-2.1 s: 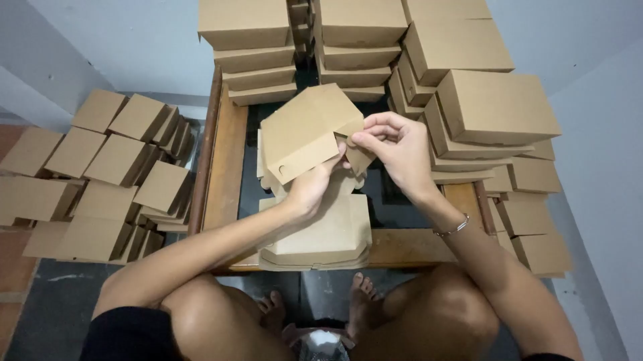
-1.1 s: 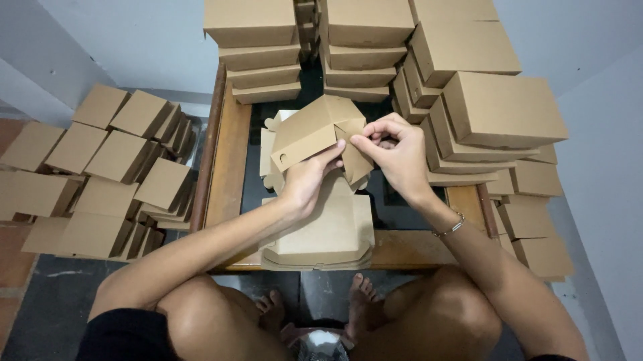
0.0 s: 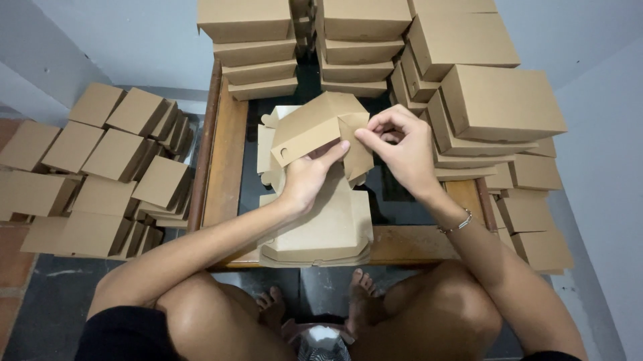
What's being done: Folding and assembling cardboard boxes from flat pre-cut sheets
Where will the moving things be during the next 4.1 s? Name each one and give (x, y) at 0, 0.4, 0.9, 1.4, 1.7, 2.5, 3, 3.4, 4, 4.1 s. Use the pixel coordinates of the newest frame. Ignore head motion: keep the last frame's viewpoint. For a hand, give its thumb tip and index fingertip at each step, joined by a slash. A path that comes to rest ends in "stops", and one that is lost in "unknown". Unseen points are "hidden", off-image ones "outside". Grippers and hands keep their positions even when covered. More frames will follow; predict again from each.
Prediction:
brown cardboard clamshell box: (321, 135) (320, 138) (312, 140) (309, 141) (315, 153) (318, 132) (311, 120) (319, 138) (310, 131) (309, 133)
left hand: (349, 139)/(342, 131) (345, 150)/(336, 131) (367, 141)/(338, 133) (365, 146)/(343, 132) (368, 167)/(358, 141) (333, 188)/(330, 178) (335, 171)/(337, 159) (350, 125)/(344, 120) (349, 121)/(344, 112) (357, 124)/(351, 116)
right hand: (357, 131)/(366, 126) (366, 123)/(364, 112) (352, 144)/(353, 136) (357, 144)/(358, 134) (355, 141)/(366, 133) (332, 181)/(341, 153) (364, 130)/(360, 119) (369, 118)/(367, 109) (357, 124)/(357, 109) (359, 125)/(358, 110)

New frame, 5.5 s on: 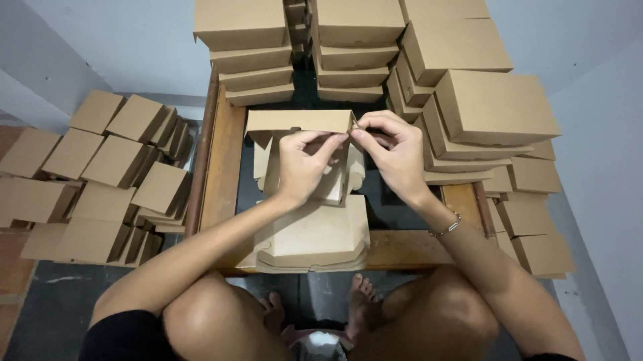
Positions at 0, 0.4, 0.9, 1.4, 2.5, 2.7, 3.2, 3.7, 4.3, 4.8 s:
brown cardboard clamshell box: (304, 148) (303, 151) (303, 152) (304, 151) (306, 148) (305, 147) (305, 147) (297, 136) (279, 132) (304, 147)
left hand: (347, 135)/(346, 130) (341, 135)/(342, 136) (344, 135)/(345, 138) (343, 139)/(344, 140) (346, 140)/(343, 129) (342, 139)/(342, 131) (342, 143)/(343, 133) (335, 141)/(337, 139) (333, 161)/(335, 147) (333, 192)/(336, 165)
right hand: (355, 131)/(355, 130) (353, 131)/(354, 128) (354, 129)/(355, 125) (352, 132)/(354, 130) (353, 138)/(355, 134) (355, 134)/(355, 130) (351, 140)/(350, 135) (344, 143)/(341, 137) (334, 153)/(349, 117) (341, 175)/(362, 177)

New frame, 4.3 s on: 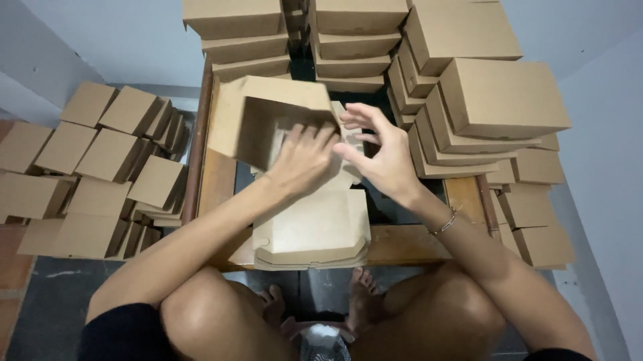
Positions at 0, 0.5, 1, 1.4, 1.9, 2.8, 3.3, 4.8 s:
brown cardboard clamshell box: (275, 124) (302, 140) (297, 137) (297, 135) (298, 135) (294, 131) (290, 132) (299, 144)
left hand: (332, 154)/(334, 139) (332, 186)/(335, 158) (338, 191)/(333, 162) (338, 192)/(334, 163) (339, 192)/(335, 163) (337, 195)/(335, 167) (320, 121)/(331, 129) (353, 140)/(351, 136)
right hand: (333, 146)/(347, 108) (340, 168)/(361, 170) (338, 175)/(343, 170) (339, 175)/(335, 151) (339, 174)/(336, 157) (328, 150)/(332, 146) (345, 136)/(342, 126) (348, 129)/(346, 123)

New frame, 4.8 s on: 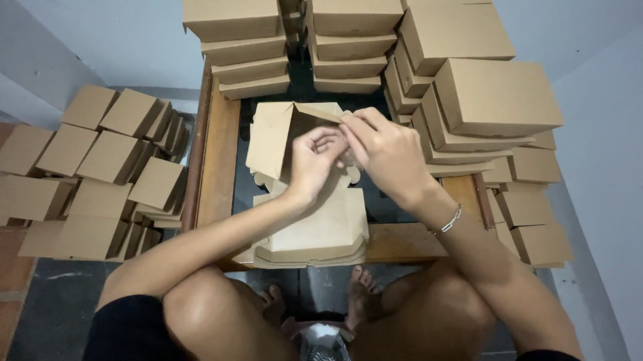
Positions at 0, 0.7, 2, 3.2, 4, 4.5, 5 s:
left hand: (351, 138)/(349, 134) (345, 133)/(351, 128) (347, 133)/(348, 130) (347, 133)/(347, 130) (347, 138)/(347, 127) (348, 135)/(348, 129) (338, 134)/(343, 127)
right hand: (345, 128)/(343, 122) (339, 128)/(346, 116) (347, 120)/(348, 121) (349, 115)/(350, 115) (346, 124)/(346, 125) (348, 123)/(347, 120) (345, 127)/(341, 126)

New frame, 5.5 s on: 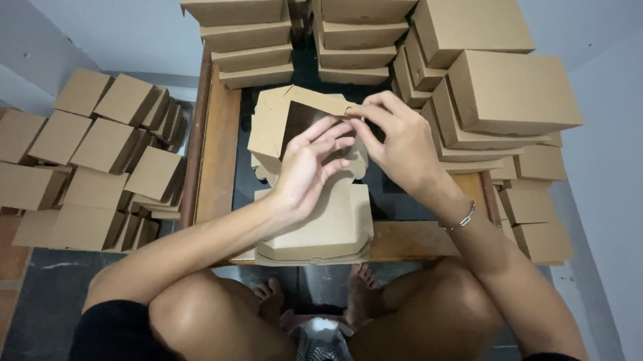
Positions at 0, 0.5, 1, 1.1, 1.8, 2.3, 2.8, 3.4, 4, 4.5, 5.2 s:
brown cardboard clamshell box: (299, 129) (298, 128) (293, 126) (293, 127) (302, 115) (327, 130) (334, 141) (332, 142) (342, 124) (307, 98) (316, 109)
left hand: (334, 140)/(340, 115) (332, 134)/(340, 117) (340, 119)/(339, 130) (339, 116)/(337, 125) (318, 167)/(318, 149) (312, 177)/(308, 163) (307, 169)/(298, 152) (308, 167)/(296, 157) (321, 163)/(310, 141) (315, 148)/(307, 119) (312, 153)/(278, 113)
right hand: (356, 119)/(349, 114) (350, 125)/(350, 125) (348, 144)/(336, 133) (346, 144)/(331, 136) (321, 185)/(342, 99) (348, 175)/(372, 82) (361, 193)/(372, 114) (358, 198)/(369, 116) (351, 163)/(393, 86) (339, 164)/(351, 122) (336, 171)/(334, 126)

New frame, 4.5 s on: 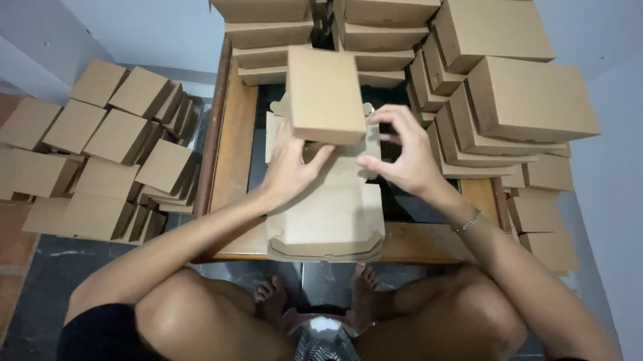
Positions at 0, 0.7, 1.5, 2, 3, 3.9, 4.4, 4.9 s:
brown cardboard clamshell box: (325, 95) (334, 107) (334, 127) (329, 137) (342, 142) (352, 138) (336, 161) (335, 168)
left hand: (330, 145)/(324, 117) (328, 150)/(296, 110) (339, 176)/(338, 135) (333, 181)/(320, 97) (349, 198)/(355, 150) (356, 189)/(361, 173) (319, 117)/(320, 110) (326, 124)/(323, 117)
right hand: (355, 162)/(368, 121) (349, 169)/(350, 124) (340, 182)/(353, 101) (343, 194)/(344, 126) (353, 206)/(352, 109) (370, 205)/(368, 109) (353, 229)/(343, 127) (351, 236)/(336, 136)

